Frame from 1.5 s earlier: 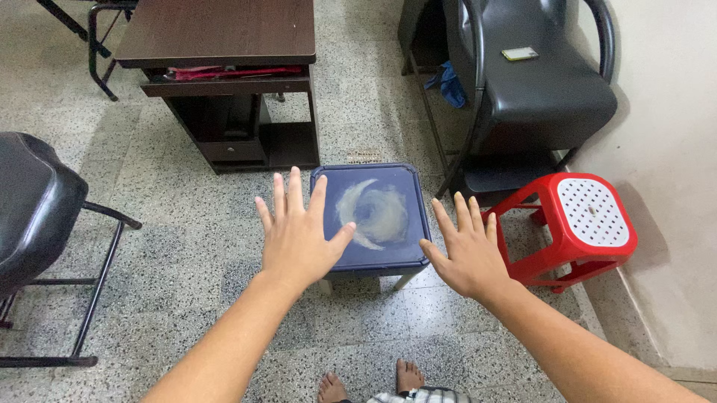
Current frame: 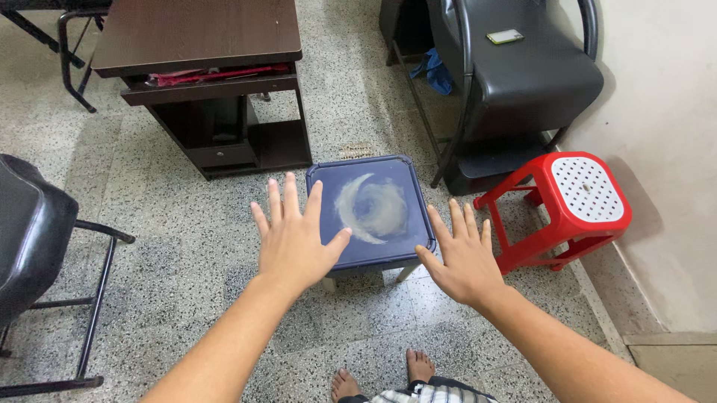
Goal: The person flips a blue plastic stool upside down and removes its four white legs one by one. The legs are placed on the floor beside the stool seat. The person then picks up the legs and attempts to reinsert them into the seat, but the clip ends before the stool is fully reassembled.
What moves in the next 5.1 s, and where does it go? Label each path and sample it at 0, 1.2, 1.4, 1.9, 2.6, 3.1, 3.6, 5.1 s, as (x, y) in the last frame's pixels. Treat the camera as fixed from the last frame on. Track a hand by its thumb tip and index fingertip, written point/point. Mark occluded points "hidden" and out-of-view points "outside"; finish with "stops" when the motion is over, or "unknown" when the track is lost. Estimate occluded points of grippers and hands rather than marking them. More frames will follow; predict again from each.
blue plastic stool: (367, 213) (367, 213) (367, 213) (367, 213) (373, 198) (357, 201) (347, 215) (377, 247)
white stool leg: (406, 274) hidden hidden hidden hidden hidden (417, 214) (406, 206)
left hand: (347, 232)/(315, 182) (334, 255)/(313, 217) (335, 245)/(313, 212) (341, 236)/(320, 216) (340, 239)/(321, 222) (341, 239)/(322, 224) (341, 243)/(323, 231) (340, 260)/(323, 253)
right hand: (419, 249)/(433, 206) (438, 243)/(449, 221) (436, 233)/(444, 220) (417, 223)/(423, 220) (420, 226)/(423, 233) (399, 233)/(406, 237) (386, 237)/(401, 222) (426, 257)/(417, 238)

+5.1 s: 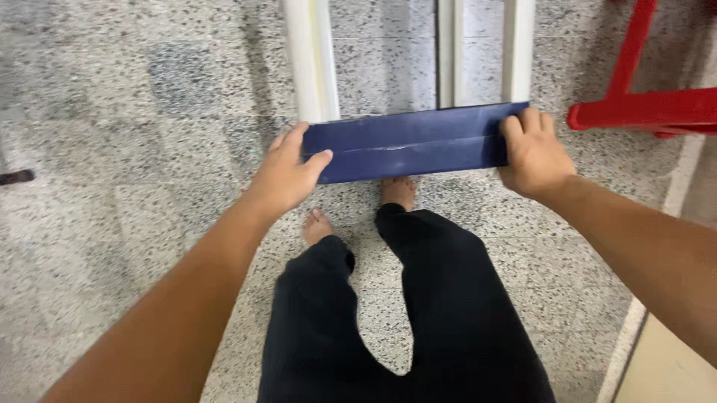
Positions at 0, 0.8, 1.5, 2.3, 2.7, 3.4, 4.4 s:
blue plastic stool: (412, 143) (410, 174) (403, 116) (401, 125) (391, 110) (406, 97) (391, 84)
white stool leg: (518, 50) (517, 87) (537, 93) (538, 159) (484, 196) (497, 193) (497, 207)
left hand: (327, 155)/(301, 123) (314, 142)/(303, 145) (317, 111)/(289, 114) (256, 129)/(294, 146) (283, 154)/(291, 149) (291, 161)/(297, 164) (237, 180)/(227, 154)
right hand: (504, 173)/(504, 129) (493, 152)/(508, 130) (493, 157)/(517, 119) (529, 167)/(506, 152) (492, 187)/(483, 190) (526, 178)/(512, 185) (565, 256)/(572, 224)

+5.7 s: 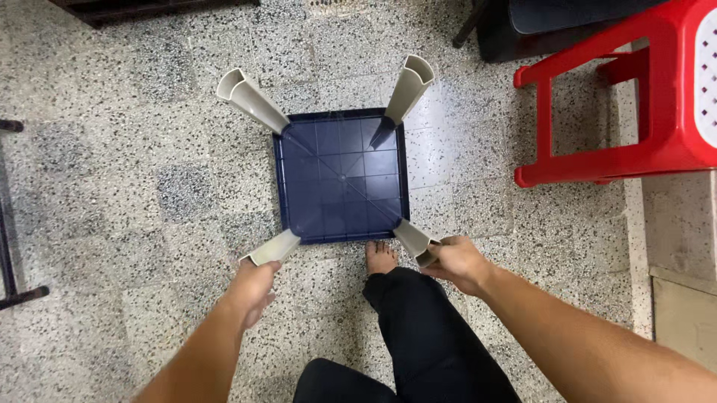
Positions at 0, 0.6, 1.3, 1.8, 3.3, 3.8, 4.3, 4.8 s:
blue plastic stool: (342, 177) (328, 107) (334, 80) (335, 81) (325, 61) (324, 56) (327, 59) (334, 73)
white stool leg: (417, 242) (407, 149) (408, 112) (403, 110) (398, 79) (401, 77) (393, 90) (378, 116)
left hand: (279, 262)/(268, 251) (273, 179)/(261, 163) (268, 134)/(246, 121) (269, 118)/(251, 120) (268, 60)/(258, 63) (265, 61)/(250, 64) (255, 65)/(239, 65) (234, 70)/(208, 55)
right hand: (430, 246)/(426, 252) (425, 142)/(420, 131) (425, 100)/(421, 87) (420, 97)/(415, 86) (423, 50)/(414, 42) (408, 60)/(427, 44) (394, 82)/(418, 65) (377, 110)/(398, 96)

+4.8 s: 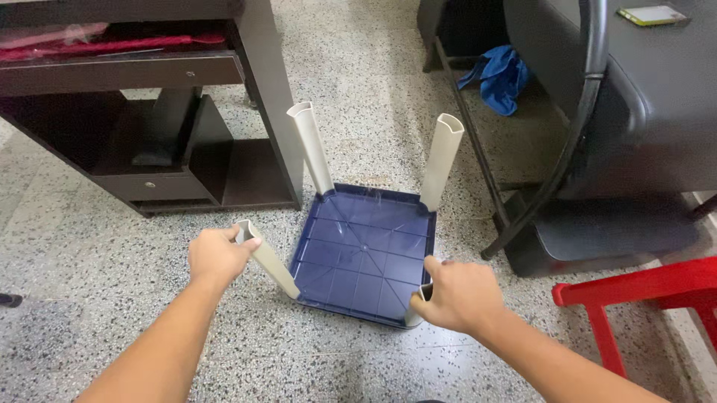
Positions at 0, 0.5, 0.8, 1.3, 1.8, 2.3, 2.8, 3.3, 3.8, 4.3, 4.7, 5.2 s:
blue plastic stool: (364, 253) (362, 258) (356, 255) (353, 255) (338, 264) (344, 278) (348, 274) (336, 291) (334, 296) (352, 310) (346, 310) (339, 299)
white stool leg: (418, 306) (415, 317) (412, 317) (398, 318) (387, 291) (408, 269) (441, 187) (438, 186) (428, 191) (433, 186) (462, 201) (486, 216)
left hand: (259, 243)/(236, 227) (271, 243)/(249, 225) (261, 236)/(240, 219) (258, 236)/(230, 212) (331, 293)/(311, 311) (336, 314)/(341, 325) (351, 267)/(359, 282) (349, 272)/(349, 287) (334, 275)/(328, 278) (327, 245)/(282, 239) (365, 271)/(324, 215) (370, 243)/(354, 190)
right hand: (416, 297)/(441, 283) (419, 312)/(439, 296) (434, 325)/(437, 307) (418, 323)/(423, 309) (412, 266)/(415, 254) (436, 215)/(438, 213) (417, 208)/(428, 189) (389, 244)/(405, 242) (379, 246)/(385, 246) (381, 215)/(381, 215) (398, 204)/(386, 208) (401, 238)/(388, 184)

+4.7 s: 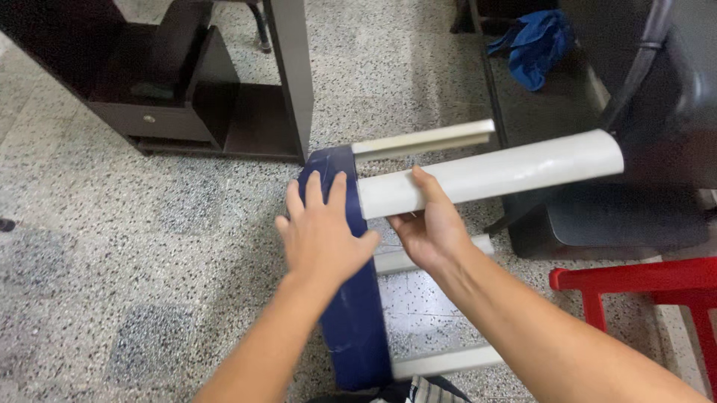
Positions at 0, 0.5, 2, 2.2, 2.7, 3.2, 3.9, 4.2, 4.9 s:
blue plastic stool: (350, 274) (344, 262) (326, 259) (332, 259) (336, 257) (339, 253) (359, 248) (367, 246) (396, 241)
white stool leg: (490, 174) (514, 192) (606, 215) (569, 221) (484, 215) (459, 210) (501, 196) (557, 197) (530, 222)
left hand: (374, 237)/(337, 172) (382, 208)/(372, 149) (320, 203)/(304, 151) (333, 203)/(320, 149) (338, 197)/(316, 145) (346, 201)/(318, 147) (358, 187)/(323, 139) (370, 175)/(327, 129) (382, 183)/(335, 141)
right hand: (418, 169)/(404, 174) (417, 206)/(411, 145) (530, 206)/(523, 179) (502, 217)/(494, 190) (472, 211)/(474, 183) (473, 194)/(476, 192) (559, 208)/(553, 209) (602, 230)/(598, 225) (528, 288)/(517, 276)

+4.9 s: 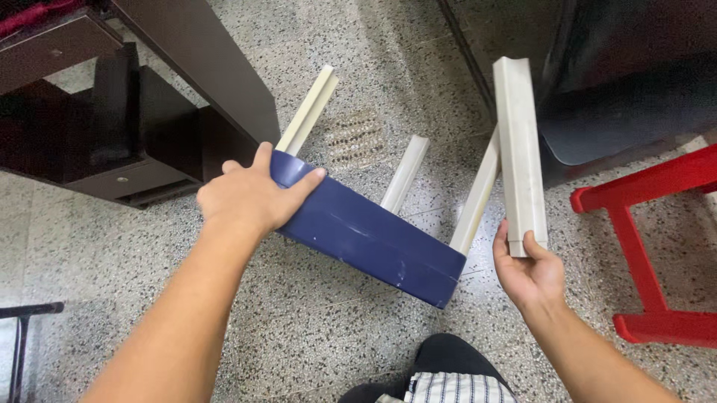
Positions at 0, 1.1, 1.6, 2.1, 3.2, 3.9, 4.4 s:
blue plastic stool: (358, 233) (361, 233) (370, 230) (378, 226) (413, 215) (422, 213) (412, 215)
white stool leg: (520, 157) (518, 155) (548, 147) (556, 128) (515, 234) (493, 220) (493, 220)
left hand: (319, 180)/(264, 149) (390, 175)/(342, 144) (397, 173)/(348, 147) (403, 170)/(353, 145) (411, 169)/(360, 151) (411, 164)/(355, 150) (420, 168)/(367, 151)
right hand: (532, 231)/(520, 220) (537, 225)/(524, 222) (562, 225)/(547, 220) (575, 214)/(556, 212) (516, 279)/(509, 282) (525, 266)/(509, 283) (519, 266)/(510, 267)

